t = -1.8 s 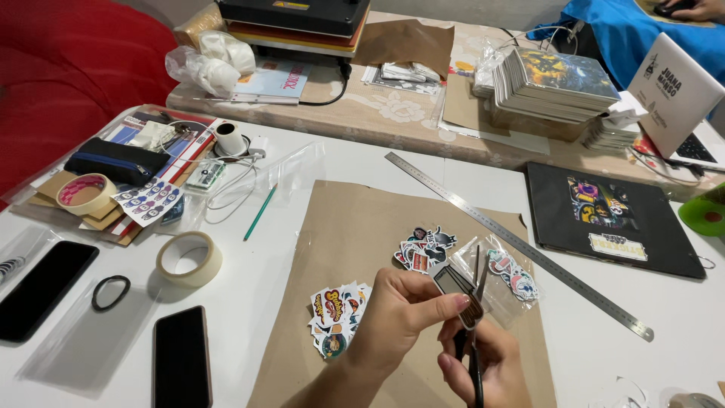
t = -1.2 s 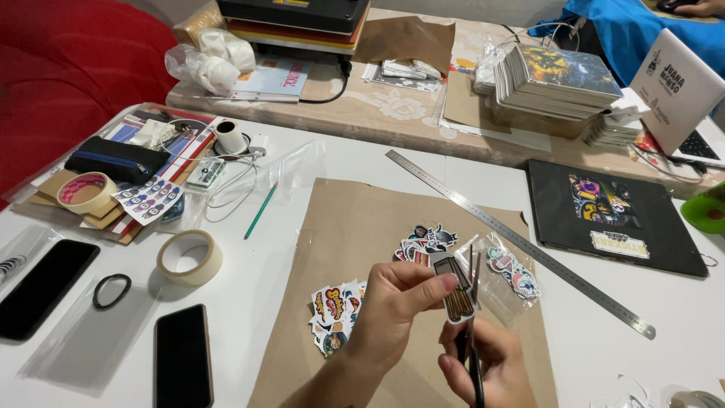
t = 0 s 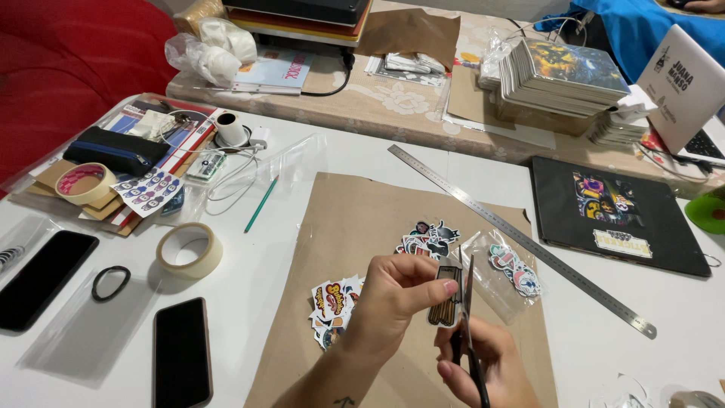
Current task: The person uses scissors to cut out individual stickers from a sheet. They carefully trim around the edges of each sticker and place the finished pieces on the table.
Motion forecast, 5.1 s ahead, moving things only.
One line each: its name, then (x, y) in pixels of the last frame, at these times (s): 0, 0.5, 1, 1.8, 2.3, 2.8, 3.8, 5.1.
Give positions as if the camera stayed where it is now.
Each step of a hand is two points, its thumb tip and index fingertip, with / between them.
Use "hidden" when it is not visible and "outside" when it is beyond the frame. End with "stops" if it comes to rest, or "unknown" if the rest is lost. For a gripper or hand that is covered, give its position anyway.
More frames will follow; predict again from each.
left hand: (455, 284)/(443, 290) (457, 289)/(447, 290) (456, 287)/(447, 290) (461, 287)/(457, 287) (461, 289)/(455, 290) (459, 290)/(454, 293) (460, 284)/(462, 281) (448, 298)/(447, 297)
right hand: (437, 361)/(443, 353) (436, 357)/(446, 352) (436, 353)/(452, 358) (442, 356)/(453, 353) (444, 358)/(457, 356) (444, 360)/(456, 356) (441, 358)/(451, 353) (444, 375)/(455, 371)

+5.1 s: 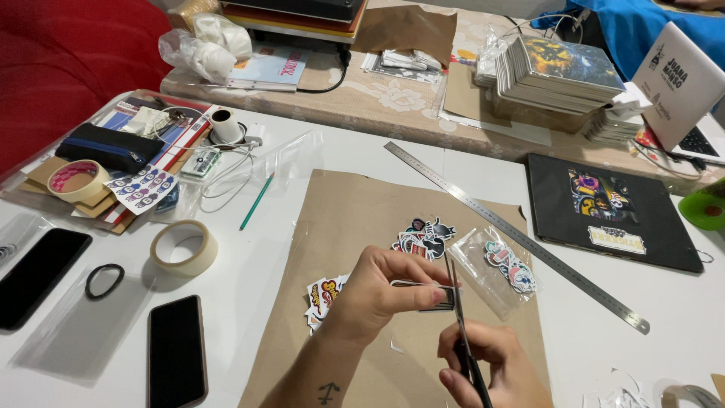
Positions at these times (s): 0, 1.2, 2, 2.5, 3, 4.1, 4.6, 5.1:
black-handled scissors: (461, 322) (481, 319) (473, 320) (517, 329) (498, 346) outside (369, 350) (351, 322)
grey and brown rectangular sticker: (426, 296) (452, 284) (442, 267) (434, 251) hidden (423, 252) stops
left hand: (443, 294)/(442, 293) (464, 291)/(472, 275) (447, 275)/(437, 276) (437, 259)/(425, 263) (441, 256)/(448, 253) (498, 354)/(515, 366) (367, 308)/(380, 329) (339, 286)/(357, 309)
right hand: (438, 371)/(450, 367) (445, 352)/(460, 351) (445, 360)/(456, 362) (490, 384)/(498, 384) (496, 396)/(484, 385) outside outside (428, 380)/(463, 339)

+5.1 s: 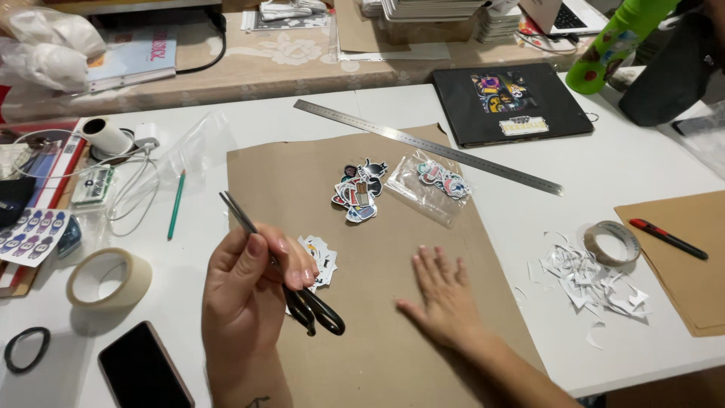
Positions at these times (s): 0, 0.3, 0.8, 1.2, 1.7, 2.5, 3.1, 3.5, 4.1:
black-handled scissors: (281, 270) (291, 262) (307, 233) (317, 251) (380, 238) (378, 242) (486, 172) (462, 182) (478, 183)
yellow and red Bubbaloo sticker: hidden hidden hidden hidden (272, 257) (300, 246) (417, 204) (393, 193) (407, 210)
left hand: (256, 240)/(284, 255) (270, 231)/(298, 246) (290, 203)/(303, 206) (311, 227)/(318, 220) (280, 264)/(273, 247) (301, 244)/(301, 243) (418, 219)/(417, 223) (410, 209)/(410, 211) (416, 217)/(416, 217)
right hand: (398, 303)/(417, 256) (509, 273)/(541, 243) (386, 234)/(365, 236) (340, 283)/(307, 257) (383, 266)/(367, 245) (372, 270)/(370, 257) (434, 196)/(457, 186) (422, 220)/(439, 204) (431, 220)/(449, 206)

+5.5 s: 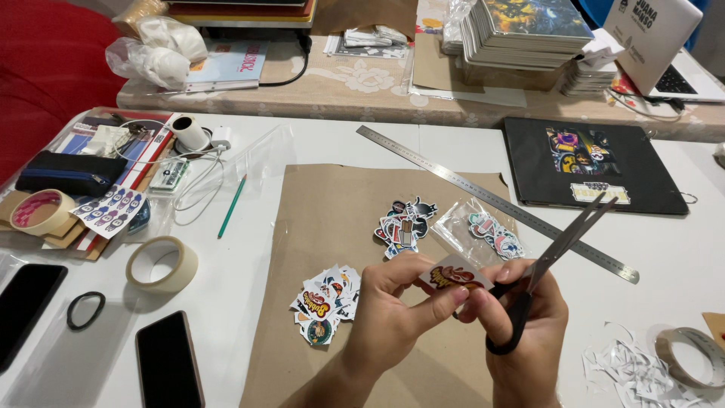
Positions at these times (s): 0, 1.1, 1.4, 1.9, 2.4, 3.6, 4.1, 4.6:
black-handled scissors: (539, 270) (433, 290) (432, 290) (432, 289) (427, 299) (442, 294) (437, 299) (434, 301)
yellow and red Bubbaloo sticker: (455, 277) (402, 250) (403, 251) (401, 252) (388, 250) (411, 245) (409, 248) (406, 252)
left hand: (467, 289)/(459, 296) (418, 257)/(417, 277) (417, 255)/(420, 270) (419, 258)/(414, 283) (404, 264)/(406, 261) (418, 264)/(418, 275) (413, 267)/(408, 275) (406, 270)/(398, 276)
right hand: (473, 294)/(501, 284) (395, 325)/(407, 320) (393, 324)/(406, 318) (392, 326)/(409, 324) (394, 340)/(411, 334) (408, 337)/(423, 328) (407, 342)/(423, 335) (411, 347)/(428, 339)

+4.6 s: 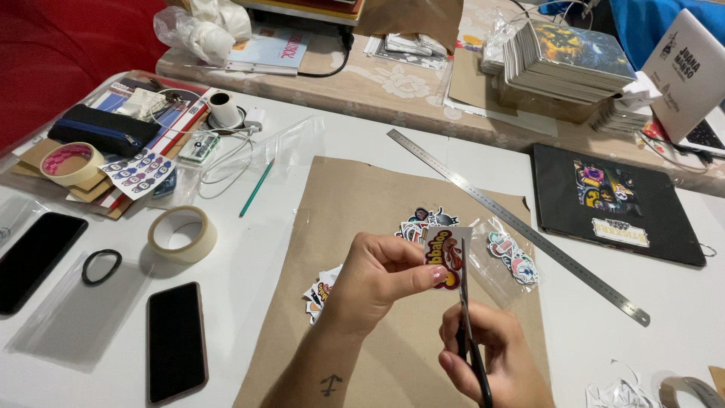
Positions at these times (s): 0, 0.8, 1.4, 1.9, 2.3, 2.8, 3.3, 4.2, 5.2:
yellow and red Bubbaloo sticker: (446, 257) (449, 264) (453, 261) (457, 259) (449, 263) (454, 262) (452, 269) (451, 275) (447, 284)
left hand: (444, 275)/(435, 280) (446, 280)/(423, 292) (452, 278)/(403, 291) (458, 277)/(423, 295) (450, 280)/(410, 293) (450, 260)/(447, 268) (448, 270)/(447, 268) (451, 275)/(444, 285) (444, 287)/(438, 285)
right hand: (437, 352)/(452, 347) (436, 351)/(446, 340) (433, 343)/(442, 336) (433, 335)/(447, 333) (433, 343)/(451, 345) (438, 343)/(455, 344) (441, 346)/(458, 345) (436, 343)/(448, 340) (448, 356)/(464, 355)

